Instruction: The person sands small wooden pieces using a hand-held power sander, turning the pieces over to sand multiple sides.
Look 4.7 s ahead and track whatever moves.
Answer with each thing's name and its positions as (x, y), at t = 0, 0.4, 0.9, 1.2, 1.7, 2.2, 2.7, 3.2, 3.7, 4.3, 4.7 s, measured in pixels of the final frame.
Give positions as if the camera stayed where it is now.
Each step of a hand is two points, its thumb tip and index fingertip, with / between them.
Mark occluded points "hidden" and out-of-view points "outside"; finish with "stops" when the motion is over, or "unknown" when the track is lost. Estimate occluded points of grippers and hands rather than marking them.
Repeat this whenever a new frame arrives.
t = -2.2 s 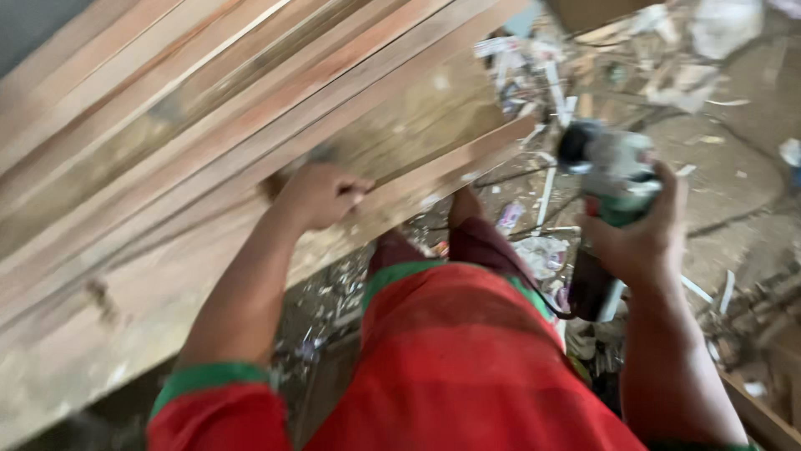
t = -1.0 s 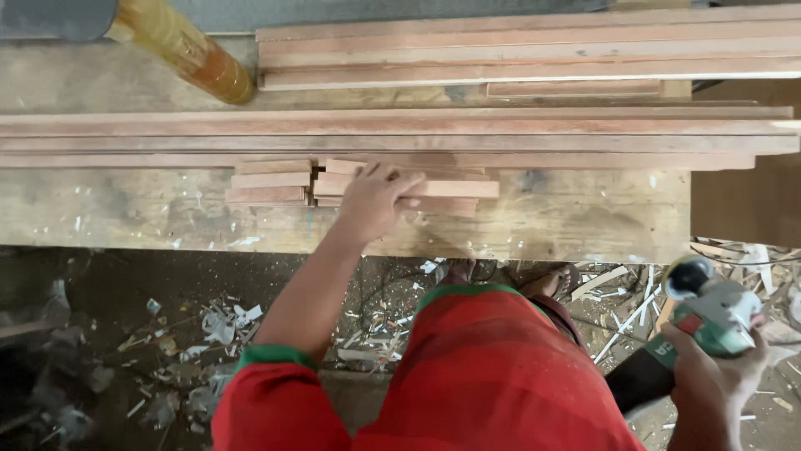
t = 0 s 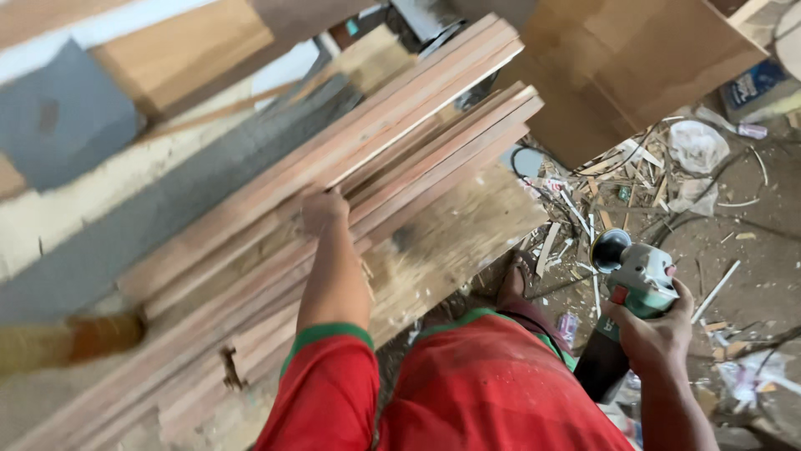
green and black power sander: (636, 301) (638, 284) (647, 278) (644, 282) (623, 300) (562, 299) (483, 309) (492, 298) (566, 249) (598, 235) (508, 282)
short wooden strip: (382, 157) (407, 152) (394, 149) (431, 177) (498, 226) (495, 237) (490, 235) (493, 233) stops
left hand: (337, 188)/(319, 205) (346, 190)/(332, 209) (356, 187)/(338, 178) unknown
right hand: (606, 302)/(665, 279) (608, 287)/(666, 263) (622, 278)/(677, 256) (616, 287)/(675, 261) (584, 306)/(640, 274) (541, 319)/(571, 263) (497, 339)/(483, 277) (503, 329)/(494, 268) (563, 275)/(573, 223) (586, 255)/(608, 211) (519, 313)/(511, 258)

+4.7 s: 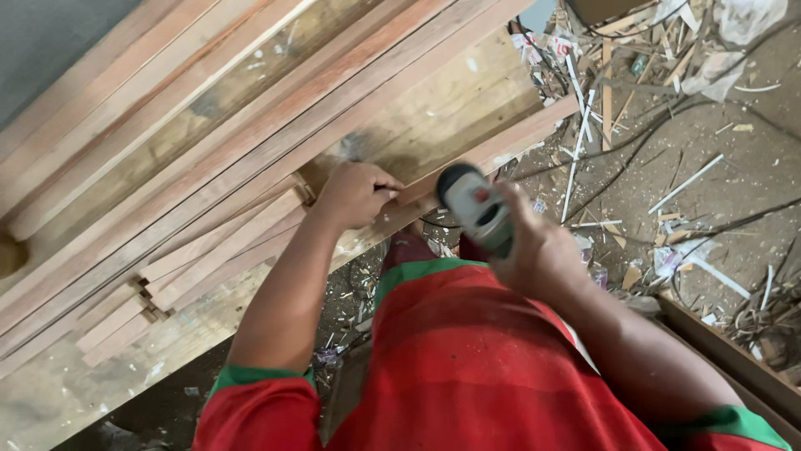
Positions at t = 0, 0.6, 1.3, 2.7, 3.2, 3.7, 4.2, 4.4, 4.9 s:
green and black power sander: (486, 219) (543, 190) (665, 181) (621, 140) (645, 175) (656, 207) (526, 231) (471, 244) (448, 250)
short wooden strip: (486, 152) (478, 159) (511, 135) (500, 116) (525, 85) (477, 153) stops
left hand: (396, 195)/(403, 193) (390, 202)/(395, 199) (522, 142)/(505, 124) (524, 115)/(509, 104) (530, 86)/(522, 90) (447, 177)/(456, 194) (403, 202)/(405, 200) stops
right hand: (493, 258)/(496, 189) (536, 231)/(561, 161) (639, 191)/(678, 133) (620, 147)/(591, 101) (636, 182)/(635, 138) (648, 220)/(666, 167) (517, 272)/(536, 201) (480, 286)/(482, 213) (462, 289)/(456, 216)

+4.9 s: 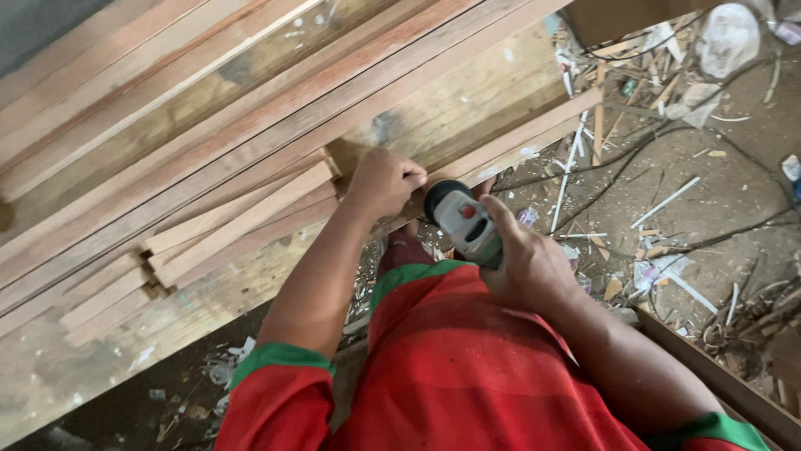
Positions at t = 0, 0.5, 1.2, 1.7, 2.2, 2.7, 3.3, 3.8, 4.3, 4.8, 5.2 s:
green and black power sander: (473, 232) (543, 196) (517, 206) (469, 230) (575, 181) (652, 158) (682, 154) (655, 216) (494, 234) (525, 216) (608, 238)
short wooden strip: (507, 142) (502, 142) (511, 144) (510, 146) (501, 153) (489, 157) (496, 152) (540, 125) stops
left hand: (422, 186)/(426, 184) (420, 185)/(424, 183) (423, 188)/(427, 189) (423, 189)/(424, 187) (419, 187)/(420, 186) (413, 184)/(414, 181) (419, 187)/(418, 184) (556, 138)/(525, 122) (535, 133)/(524, 125) (541, 136)/(525, 120) (560, 120)/(553, 102)
right hand: (485, 271)/(484, 198) (536, 237)/(555, 166) (512, 250)/(527, 182) (484, 271)/(481, 199) (565, 224)/(592, 155) (624, 188)/(669, 130) (649, 181)/(709, 125) (630, 241)/(676, 195) (502, 271)/(506, 204) (514, 257)/(542, 192) (580, 266)/(630, 213)

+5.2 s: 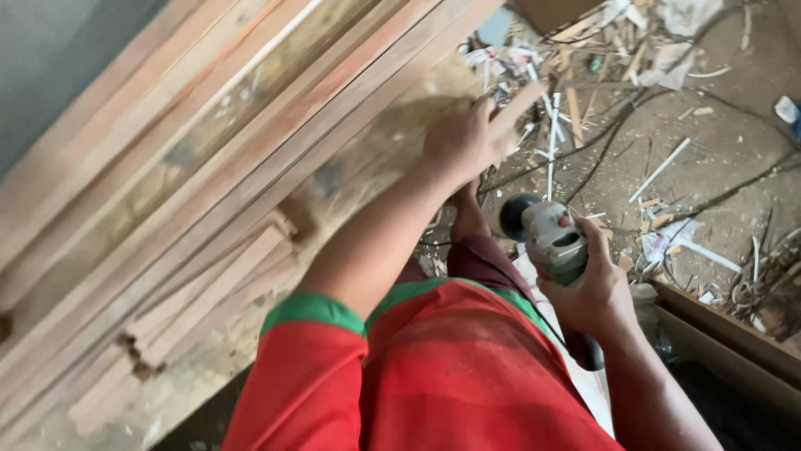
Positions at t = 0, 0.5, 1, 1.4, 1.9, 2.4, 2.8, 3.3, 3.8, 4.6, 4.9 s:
green and black power sander: (559, 248) (621, 189) (592, 157) (589, 150) (566, 167) (552, 189) (539, 208) (523, 219) (547, 229) (504, 271) (503, 309)
short wooden strip: (476, 144) (437, 168) (440, 168) (439, 170) (439, 169) (382, 233) (257, 274) (213, 287) stops
left hand: (492, 140)/(483, 123) (496, 138)/(490, 114) (507, 124)/(497, 109) (504, 127)/(494, 113) (501, 128)/(492, 113) (430, 229)/(422, 193) (274, 276)/(273, 254) (250, 315)/(211, 264) (237, 312)/(192, 268) (139, 176)/(31, 102) (126, 152)/(45, 100)
right hand: (537, 280)/(577, 219) (604, 202)/(609, 142) (587, 175)/(561, 120) (580, 168)/(555, 117) (559, 181)/(543, 137) unknown

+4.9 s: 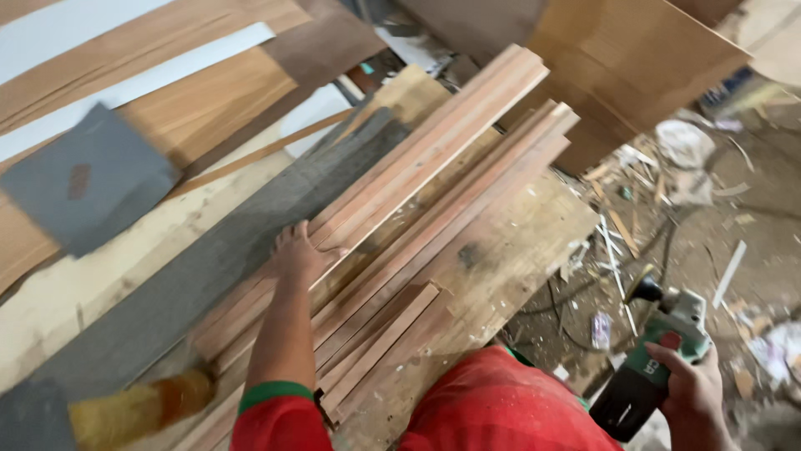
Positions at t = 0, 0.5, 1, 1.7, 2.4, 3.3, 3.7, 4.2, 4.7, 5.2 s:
green and black power sander: (658, 353) (648, 362) (646, 370) (651, 382) (646, 379) (712, 337) (721, 335) (730, 350) (713, 382) outside
long wooden strip: (357, 190) (340, 199) (341, 198) (344, 199) (335, 209) (475, 305) (493, 297) (502, 288) (537, 277) (492, 334)
left hand: (346, 249)/(303, 222) (336, 245)/(302, 221) (317, 226)/(311, 223) (335, 218)/(314, 216) (333, 220)/(318, 216) (445, 356)/(433, 345) (464, 347)/(445, 335) (470, 339)/(457, 322) (384, 422)/(376, 418) outside
right hand: (649, 346)/(677, 331) (641, 356)/(676, 340) (641, 362)/(676, 346) (645, 371)/(679, 361) (640, 370)/(674, 355) (707, 336)/(725, 318) (715, 334)/(729, 314) (722, 347)/(729, 321) (699, 375)/(719, 348) outside/(450, 431)

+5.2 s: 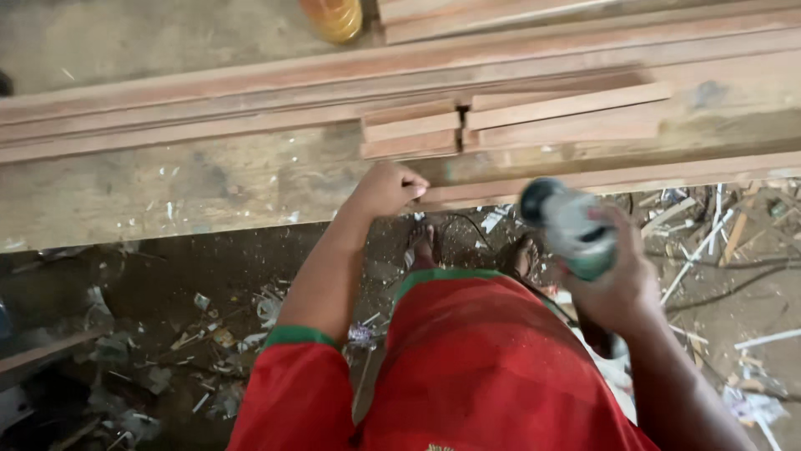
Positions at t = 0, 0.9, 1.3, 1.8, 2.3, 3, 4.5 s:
green and black power sander: (581, 238) (450, 241) (497, 228) (479, 229) (611, 213) (634, 216) (769, 195)
long wooden strip: (688, 173) (667, 156) (692, 154) (675, 157) (720, 156) (735, 170) (724, 170)
left hand: (423, 190)/(429, 193) (420, 196)/(427, 197) (415, 192)/(424, 192) (416, 192)/(424, 190) (414, 192)/(423, 190) (480, 179)/(472, 180) (519, 190)/(478, 174)
right hand: (560, 273)/(600, 213) (449, 276)/(461, 208) (483, 260)/(509, 199) (468, 261)/(491, 201) (592, 243)/(633, 188) (640, 257)/(659, 191) (762, 233)/(791, 171)

